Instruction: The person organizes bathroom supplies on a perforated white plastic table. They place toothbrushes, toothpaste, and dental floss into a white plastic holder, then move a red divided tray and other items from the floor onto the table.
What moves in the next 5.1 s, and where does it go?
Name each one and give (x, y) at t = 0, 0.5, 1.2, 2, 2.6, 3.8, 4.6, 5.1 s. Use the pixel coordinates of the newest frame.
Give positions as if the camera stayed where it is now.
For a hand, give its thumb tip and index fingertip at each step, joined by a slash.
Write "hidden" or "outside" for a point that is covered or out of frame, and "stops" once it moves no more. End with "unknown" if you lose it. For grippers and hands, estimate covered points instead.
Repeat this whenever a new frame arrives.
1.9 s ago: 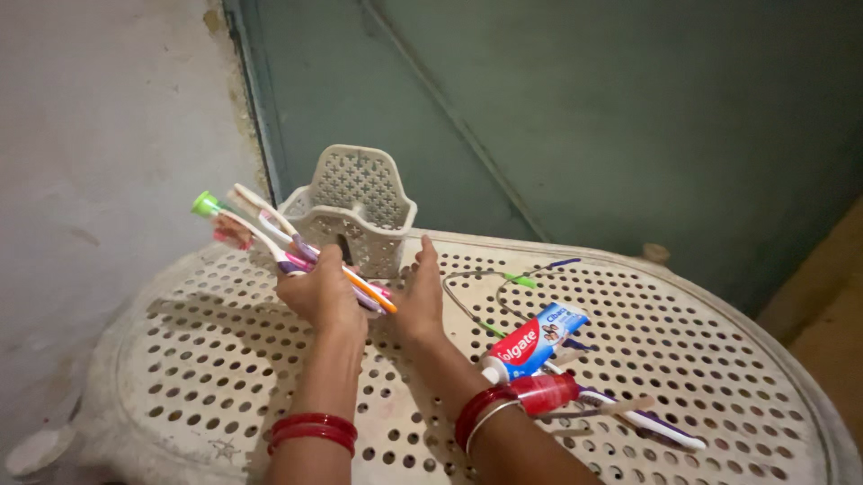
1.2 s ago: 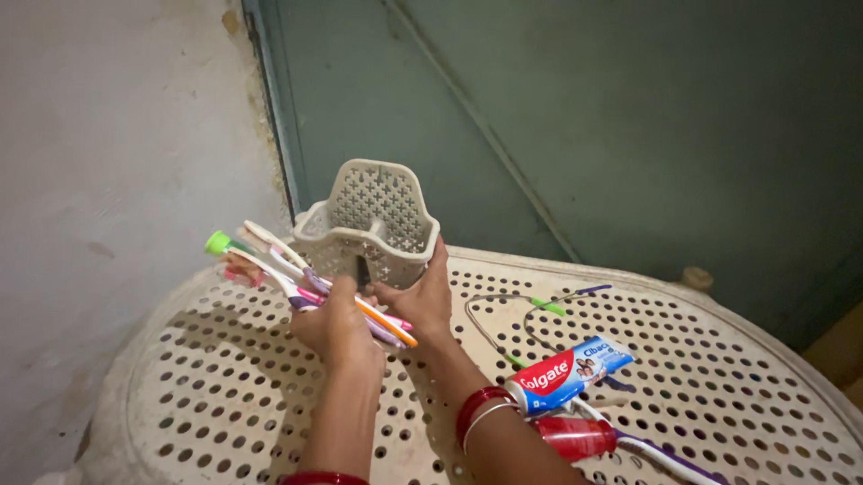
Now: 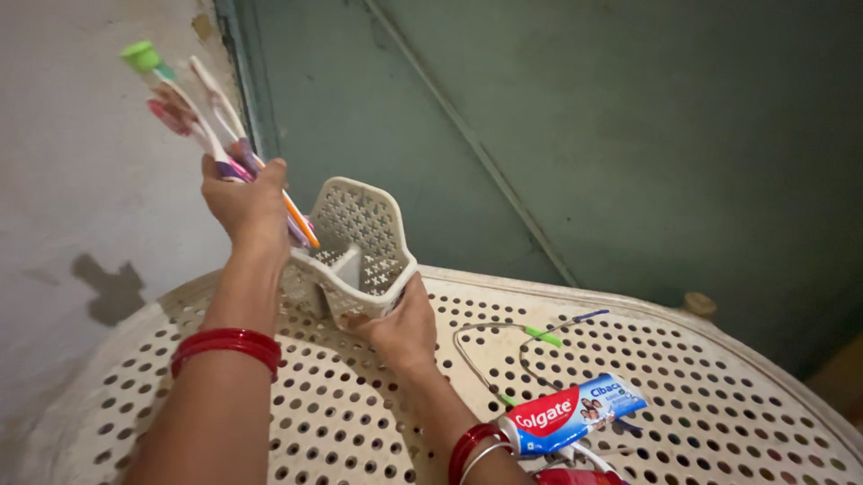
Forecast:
bunch of toothbrushes: (229, 155) (269, 178) (282, 192) (310, 218) (328, 211) (292, 218) (271, 219) (271, 219)
white plastic holder: (353, 256) (349, 257) (349, 259) (351, 260) (362, 260) (354, 259) (333, 258) (325, 255)
left hand: (281, 166)/(242, 151) (316, 194)/(279, 169) (322, 210)/(300, 177) (339, 218)/(275, 193) (351, 228)/(276, 209) (304, 211)/(250, 210) (254, 263)/(271, 252) (254, 261)/(267, 253)
right hand: (341, 320)/(385, 268) (337, 323)/(380, 266) (335, 322)/(380, 265) (336, 322)/(380, 267) (342, 320)/(384, 270) (342, 322)/(386, 268) (359, 315)/(396, 258) (360, 313)/(389, 263)

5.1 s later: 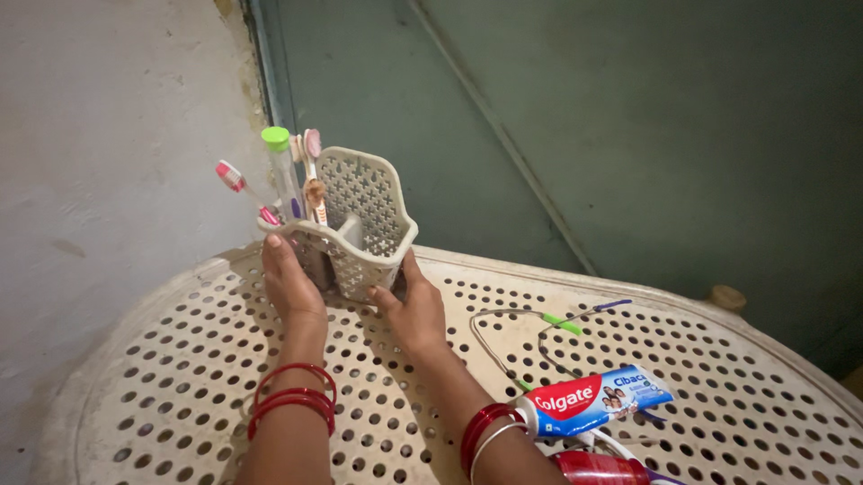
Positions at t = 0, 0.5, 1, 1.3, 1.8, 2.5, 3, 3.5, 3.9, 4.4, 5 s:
Colgate toothpaste tube: (595, 400) (595, 400) (595, 400) (595, 400) (595, 400) (595, 400) (595, 400) (595, 400) (595, 400) (624, 398) (607, 381)
left hand: (271, 237)/(282, 231) (271, 239)/(277, 232) (272, 250)/(274, 248) (285, 283)/(283, 293) (342, 290)/(319, 283) (334, 290)/(322, 280) (343, 289)/(331, 282) (391, 295)/(358, 282) (388, 301)/(382, 299) (402, 304)/(399, 315) (427, 316)/(417, 319)
right hand: (374, 292)/(404, 244) (374, 293)/(404, 244) (374, 291)/(403, 247) (376, 296)/(409, 249) (387, 301)/(418, 250) (379, 384)/(382, 326) (388, 436)/(394, 377) (391, 448)/(395, 375) (409, 450)/(412, 428) (520, 466)/(506, 391) (509, 366)/(503, 345)

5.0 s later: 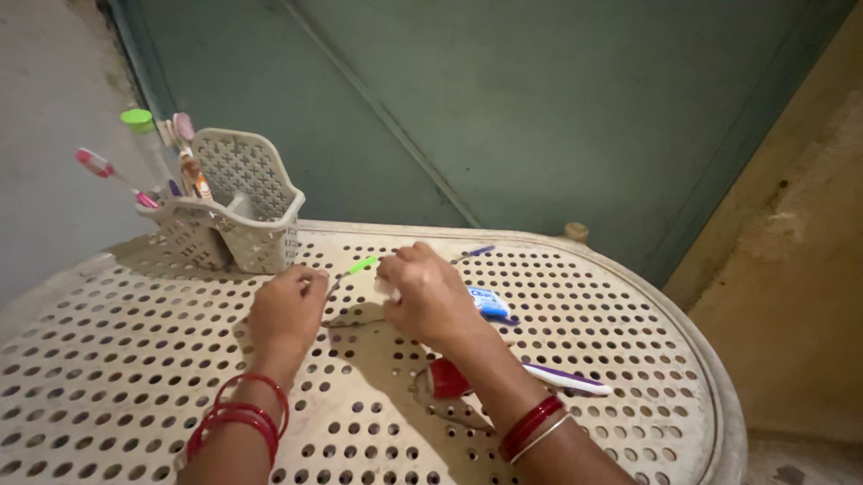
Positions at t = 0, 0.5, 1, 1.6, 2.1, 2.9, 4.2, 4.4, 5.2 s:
Colgate toothpaste tube: (475, 300) (338, 279) (337, 275) (347, 275) (351, 272) (359, 269) (377, 242) (373, 227) (271, 174)
left hand: (321, 272)/(315, 277) (385, 274)/(363, 228) (363, 276)/(339, 246) (370, 276)/(339, 244) (366, 280)/(345, 244) (363, 290)/(341, 252) (281, 255)/(215, 251) (297, 264)/(232, 249) (305, 267)/(230, 246)
right hand: (391, 298)/(383, 283) (322, 290)/(331, 267) (321, 295)/(333, 253) (337, 290)/(342, 249) (345, 284)/(354, 244) (369, 256)/(386, 229) (421, 219)/(432, 213) (418, 216)/(429, 207) (286, 140)/(305, 114)

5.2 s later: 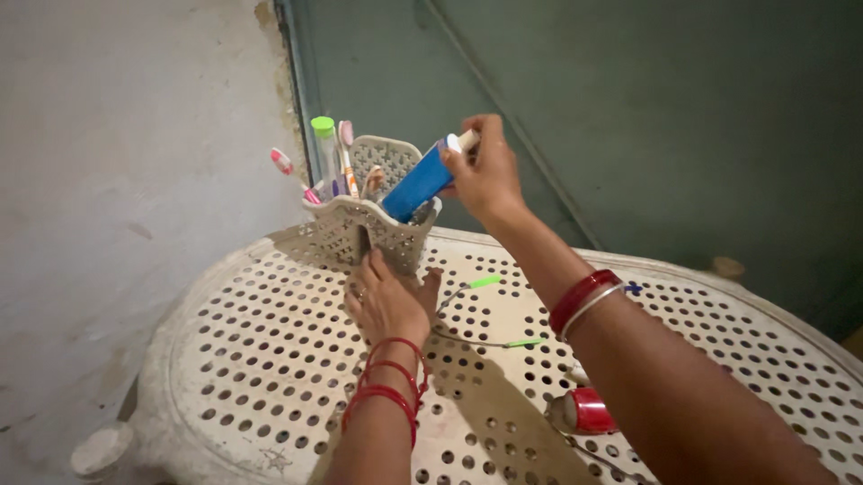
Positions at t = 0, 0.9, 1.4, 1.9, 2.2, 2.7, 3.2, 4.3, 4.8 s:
blue-tipped tongue cleaner: (631, 288) (631, 288) (631, 288) (631, 288) (631, 288) (631, 288) (631, 288) (631, 288) (620, 321)
left hand: (437, 274)/(372, 247) (436, 276)/(373, 248) (434, 282)/(377, 247) (433, 282)/(378, 251) (430, 279)/(377, 248) (427, 283)/(372, 248) (426, 285)/(372, 251) (437, 286)/(432, 285) (449, 310)/(432, 304)
right hand: (444, 151)/(464, 126) (413, 164)/(430, 140) (437, 171)/(437, 138) (429, 203)/(441, 147) (429, 231)/(441, 180) (434, 315)/(425, 305) (423, 363)/(428, 331) (471, 313)/(477, 290) (533, 325)/(549, 309)

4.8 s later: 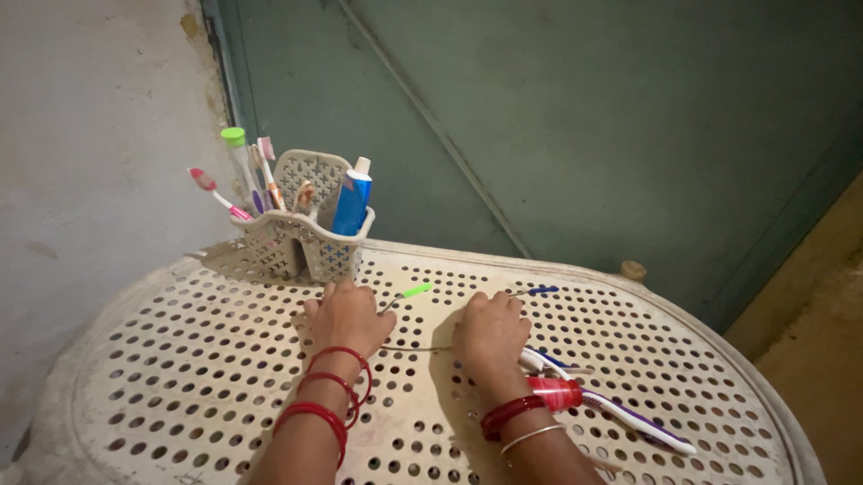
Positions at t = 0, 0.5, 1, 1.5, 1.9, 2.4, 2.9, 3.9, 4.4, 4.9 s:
green-tipped tongue cleaner: (398, 318) (400, 296) (400, 275) (404, 272) (382, 263) (379, 272) (383, 270) (373, 287) (368, 281) (397, 278)
blue-tipped tongue cleaner: (523, 317) (516, 318) (397, 284) (397, 278) (378, 274) (380, 277) (390, 278) (377, 290) (373, 291) (395, 286)
left hand: (388, 317)/(371, 312) (381, 295)/(374, 300) (379, 281)/(368, 275) (386, 273)/(386, 270) (374, 273)/(374, 263) (374, 274)/(376, 266) (363, 270)/(370, 267) (376, 253)/(374, 262) (360, 250)/(372, 278) (355, 244)/(374, 277)
right hand: (468, 327)/(482, 312) (466, 304)/(458, 292) (397, 313)/(402, 296) (397, 307)/(403, 292) (379, 318)/(388, 307) (383, 319)/(386, 315) (392, 306)/(396, 304) (376, 298)/(383, 287) (380, 293)/(385, 286) (468, 355)/(483, 333)

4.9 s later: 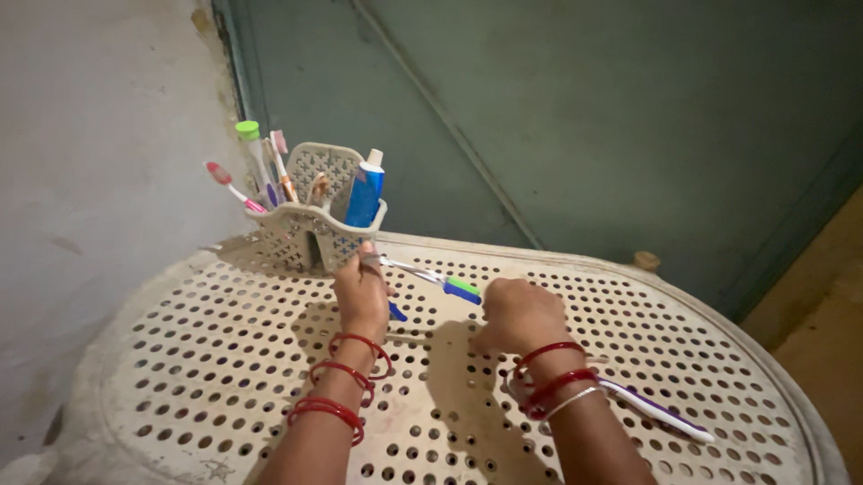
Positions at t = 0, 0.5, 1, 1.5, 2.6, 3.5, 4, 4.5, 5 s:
green-tipped tongue cleaner: (411, 271) (414, 270) (414, 269) (411, 266) (412, 280) (396, 282) (415, 249) (431, 258) (425, 274)
blue-tipped tongue cleaner: (407, 279) (410, 278) (410, 277) (407, 275) (413, 284) (400, 286) (419, 254) (432, 262) (424, 276)
plain metal tongue cleaner: (512, 391) (512, 391) (516, 393) (519, 388) (420, 283) (404, 286) (416, 245) (436, 249) (428, 270)
left hand: (367, 237)/(385, 270) (370, 242)/(388, 276) (371, 241)/(389, 275) (363, 238)/(382, 269) (399, 265)/(404, 235) (387, 250)/(392, 258) (392, 244)/(394, 252) (412, 265)/(408, 272) (421, 270)/(417, 257)
right hand: (481, 347)/(496, 325) (500, 381)/(506, 349) (496, 376)/(499, 350) (482, 345)/(476, 330) (427, 281)/(425, 269) (404, 311)/(418, 319) (426, 273)/(427, 294) (436, 276)/(452, 229) (441, 284)/(428, 261)

